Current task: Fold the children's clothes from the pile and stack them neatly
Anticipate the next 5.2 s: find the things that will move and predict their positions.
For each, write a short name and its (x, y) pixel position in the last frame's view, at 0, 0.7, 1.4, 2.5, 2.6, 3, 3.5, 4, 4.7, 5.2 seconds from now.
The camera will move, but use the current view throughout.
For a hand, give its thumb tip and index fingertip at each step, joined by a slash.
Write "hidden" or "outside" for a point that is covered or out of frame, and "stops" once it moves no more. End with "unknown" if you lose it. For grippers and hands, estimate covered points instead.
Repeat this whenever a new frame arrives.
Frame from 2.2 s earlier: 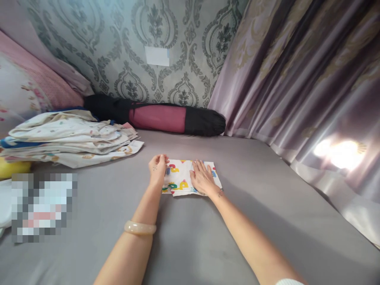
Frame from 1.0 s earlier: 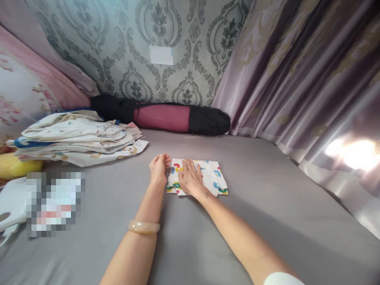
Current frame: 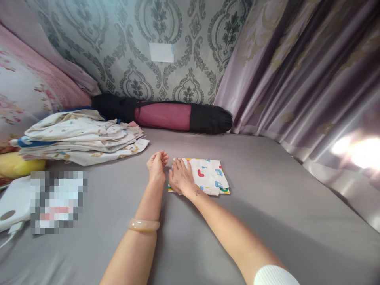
folded white garment with colorful letter print: (199, 176) (199, 176) (199, 176) (199, 176) (199, 176) (199, 176) (199, 178) (200, 178) (217, 178) (296, 188)
left hand: (162, 153)/(163, 153) (168, 155)/(168, 154) (188, 163)/(190, 160) (194, 171)/(197, 166) (193, 171)/(196, 166) (192, 171)/(195, 166) (173, 166)/(171, 169) (176, 171)/(173, 172) (197, 163)/(188, 163) (262, 173)/(252, 173)
right hand: (170, 170)/(173, 161) (185, 171)/(187, 161) (198, 171)/(199, 161) unknown

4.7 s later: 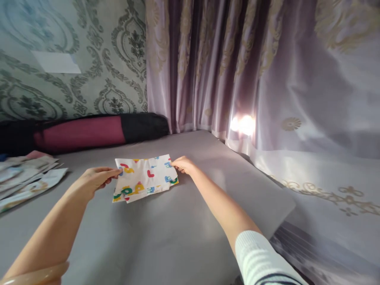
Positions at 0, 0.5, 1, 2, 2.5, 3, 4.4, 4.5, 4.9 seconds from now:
folded white garment with colorful letter print: (145, 177) (197, 162) (221, 156) (226, 160) stops
left hand: (127, 171)/(120, 175) (183, 159)/(181, 162) (214, 158)/(210, 161) (193, 164)/(195, 164) (164, 170)/(161, 165) stops
right hand: (169, 167)/(174, 166) (211, 153)/(212, 153) (234, 150)/(233, 149) (235, 156)/(237, 154) (235, 155)/(237, 153) (234, 157)/(238, 155) (214, 156)/(216, 153) stops

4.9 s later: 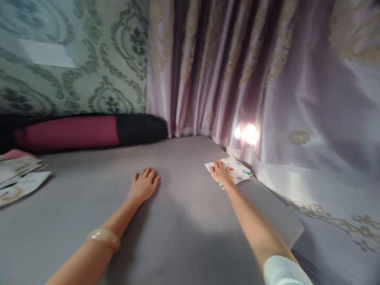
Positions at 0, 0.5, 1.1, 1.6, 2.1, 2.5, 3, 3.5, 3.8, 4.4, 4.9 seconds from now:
white long-sleeved baby shirt with small prints: hidden outside outside outside outside outside outside (39, 163) (86, 171) (122, 189) (132, 190)
left hand: (158, 177)/(156, 171) (149, 176)/(149, 175) (84, 180)/(94, 176) outside outside outside outside (8, 139)/(15, 138) (62, 141)/(73, 140) (104, 164)/(104, 152) (114, 165)/(115, 165)
right hand: (214, 167)/(215, 163) (177, 175)/(177, 169) (147, 188)/(148, 181) (147, 189)/(147, 182) (148, 190)/(148, 182) (148, 190)/(148, 182) (148, 189)/(147, 182) (148, 189)/(146, 183) (147, 180)/(147, 170) (159, 162)/(158, 161) (163, 168)/(164, 175)

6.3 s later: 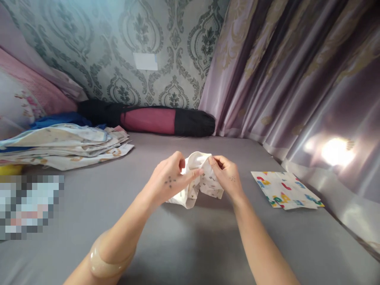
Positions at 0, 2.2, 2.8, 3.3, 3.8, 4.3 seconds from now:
white long-sleeved baby shirt with small prints: (197, 179) (177, 146) (173, 160) (177, 167) (171, 178) (178, 169)
left hand: (200, 171)/(184, 172) (145, 106)/(143, 108) (135, 129)/(140, 128) (145, 134)/(150, 135) (148, 135)/(147, 134) (148, 128)/(152, 130)
right hand: (210, 158)/(208, 161) (215, 118)/(216, 125) (218, 138)/(215, 141) (217, 153)/(212, 154) (217, 148)/(213, 149) (216, 140)/(212, 141)

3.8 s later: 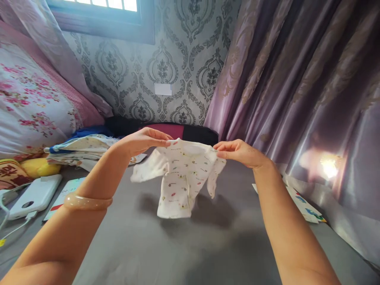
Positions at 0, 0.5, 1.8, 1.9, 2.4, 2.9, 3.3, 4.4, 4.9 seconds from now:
white long-sleeved baby shirt with small prints: (184, 174) (189, 169) (171, 211) (170, 214) (176, 208) (177, 202) (179, 193) (179, 187) (180, 187)
left hand: (170, 142)/(168, 142) (171, 138)/(171, 140) (144, 146)/(148, 143) (153, 150)/(154, 150) (169, 170)/(169, 171) (169, 166)/(170, 167) (170, 161)/(170, 162) (148, 172)/(143, 176) (136, 171)/(131, 173)
right hand: (218, 153)/(215, 155) (217, 149)/(214, 149) (224, 157)/(223, 162) (215, 159)/(215, 165) (202, 176)/(204, 178) (201, 172)/(203, 174) (199, 166)/(200, 167) (224, 176)/(227, 185) (232, 187)/(233, 187)

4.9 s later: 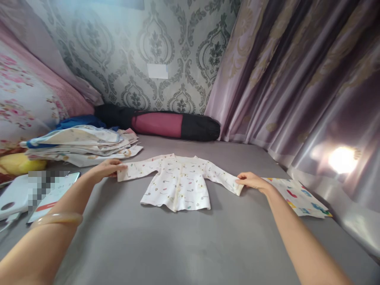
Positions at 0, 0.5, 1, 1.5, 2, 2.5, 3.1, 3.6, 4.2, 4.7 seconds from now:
left hand: (131, 167)/(126, 168) (128, 157)/(127, 157) (135, 173)/(131, 174) (150, 195)/(142, 199) (152, 193)/(146, 193) (151, 190)/(151, 185) (213, 210)/(210, 209) (207, 201)/(207, 205) (189, 190)/(185, 180) (188, 187)/(182, 176)
right hand: (235, 182)/(236, 182) (239, 172)/(238, 172) (234, 181)/(232, 181) (207, 208)/(212, 210) (213, 203)/(208, 201) (217, 202)/(206, 203) (212, 176)/(206, 177) (211, 172)/(206, 174) (190, 165)/(192, 163) (197, 156)/(194, 157)

